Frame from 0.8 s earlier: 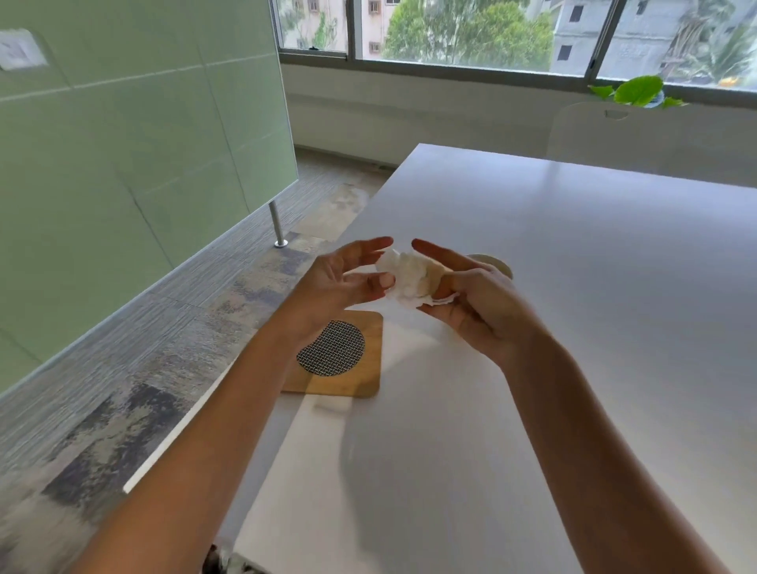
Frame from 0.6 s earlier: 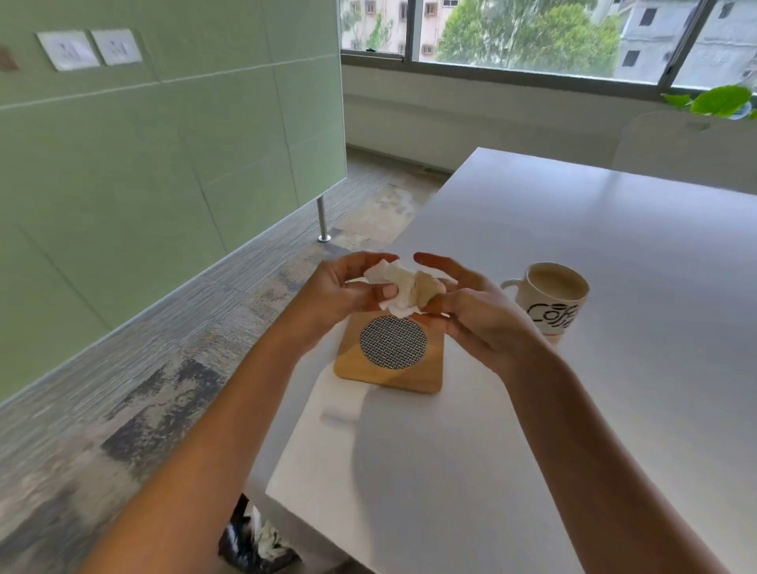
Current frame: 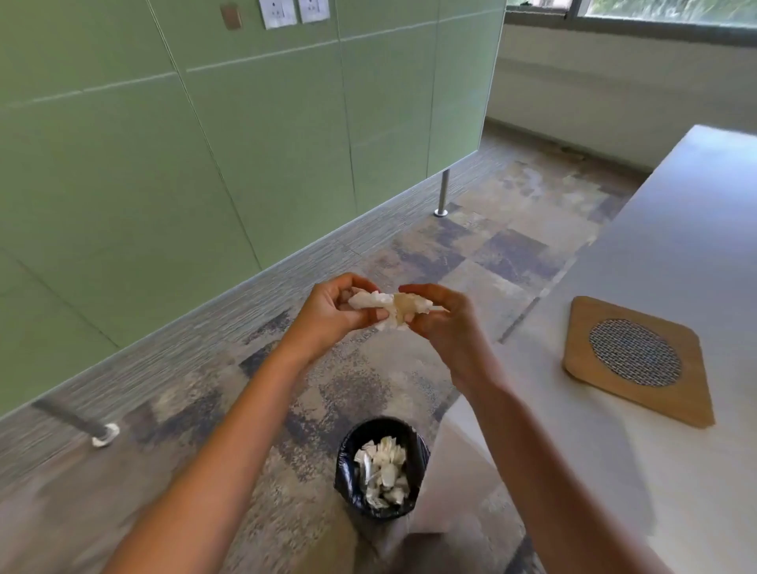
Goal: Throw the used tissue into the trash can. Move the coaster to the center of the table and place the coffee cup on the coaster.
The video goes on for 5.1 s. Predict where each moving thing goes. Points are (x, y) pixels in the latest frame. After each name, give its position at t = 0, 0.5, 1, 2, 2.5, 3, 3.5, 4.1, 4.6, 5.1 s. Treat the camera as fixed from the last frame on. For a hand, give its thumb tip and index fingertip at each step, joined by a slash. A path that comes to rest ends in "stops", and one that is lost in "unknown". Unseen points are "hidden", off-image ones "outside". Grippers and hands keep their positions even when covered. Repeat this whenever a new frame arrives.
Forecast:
crumpled used tissue: (392, 308) (350, 357) (364, 377) hidden hidden hidden hidden hidden hidden hidden
wooden coaster with mesh center: (635, 353) (635, 353) (635, 353) (635, 353) (635, 353) (635, 353) (659, 365) outside outside outside
left hand: (382, 318)/(378, 297) (354, 359)/(349, 354) (363, 382)/(361, 373) (405, 328)/(398, 300) (536, 307)/(538, 273) (615, 332)/(587, 310) (642, 321)/(631, 327) outside outside outside
right hand: (403, 319)/(395, 292) (370, 364)/(363, 354) (379, 382)/(377, 367) (404, 300)/(418, 267) (551, 314)/(599, 269) (672, 356)/(713, 340) (738, 368)/(753, 349) outside outside outside

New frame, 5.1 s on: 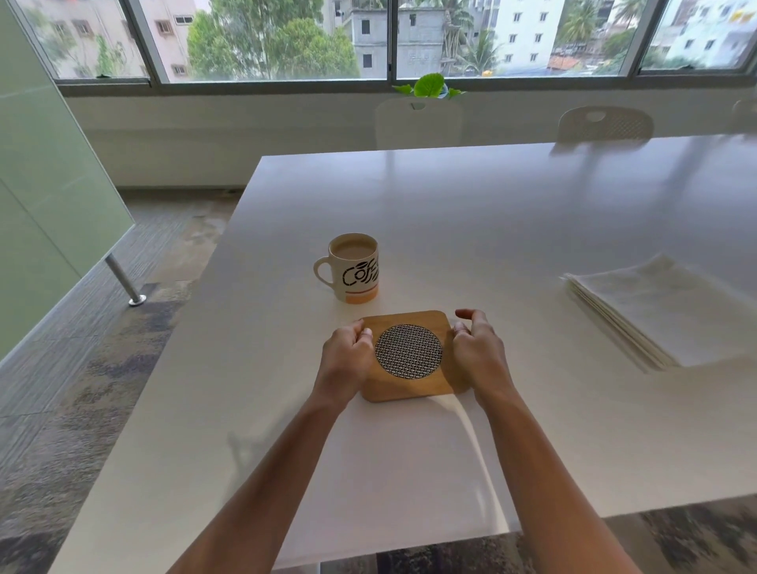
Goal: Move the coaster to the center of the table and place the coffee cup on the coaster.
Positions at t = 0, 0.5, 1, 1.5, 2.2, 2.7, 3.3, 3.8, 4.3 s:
white and orange coffee mug: (354, 269) (354, 269) (354, 269) (354, 269) (356, 263) (377, 247) (405, 299) (410, 325) (412, 328)
left hand: (364, 331)/(364, 321) (358, 325)/(333, 296) (350, 294)/(309, 256) (353, 291)/(342, 259) (351, 279)/(344, 248) (367, 265)/(364, 229) (388, 324)/(394, 279) (392, 354)/(401, 303) (393, 353)/(401, 305)
right hand: (464, 323)/(457, 310) (463, 308)/(457, 300) (389, 286)/(389, 253) (373, 287)/(359, 253) (371, 270)/(358, 238) (390, 260)/(381, 220) (416, 324)/(414, 272) (417, 357)/(420, 299) (417, 357)/(421, 301)

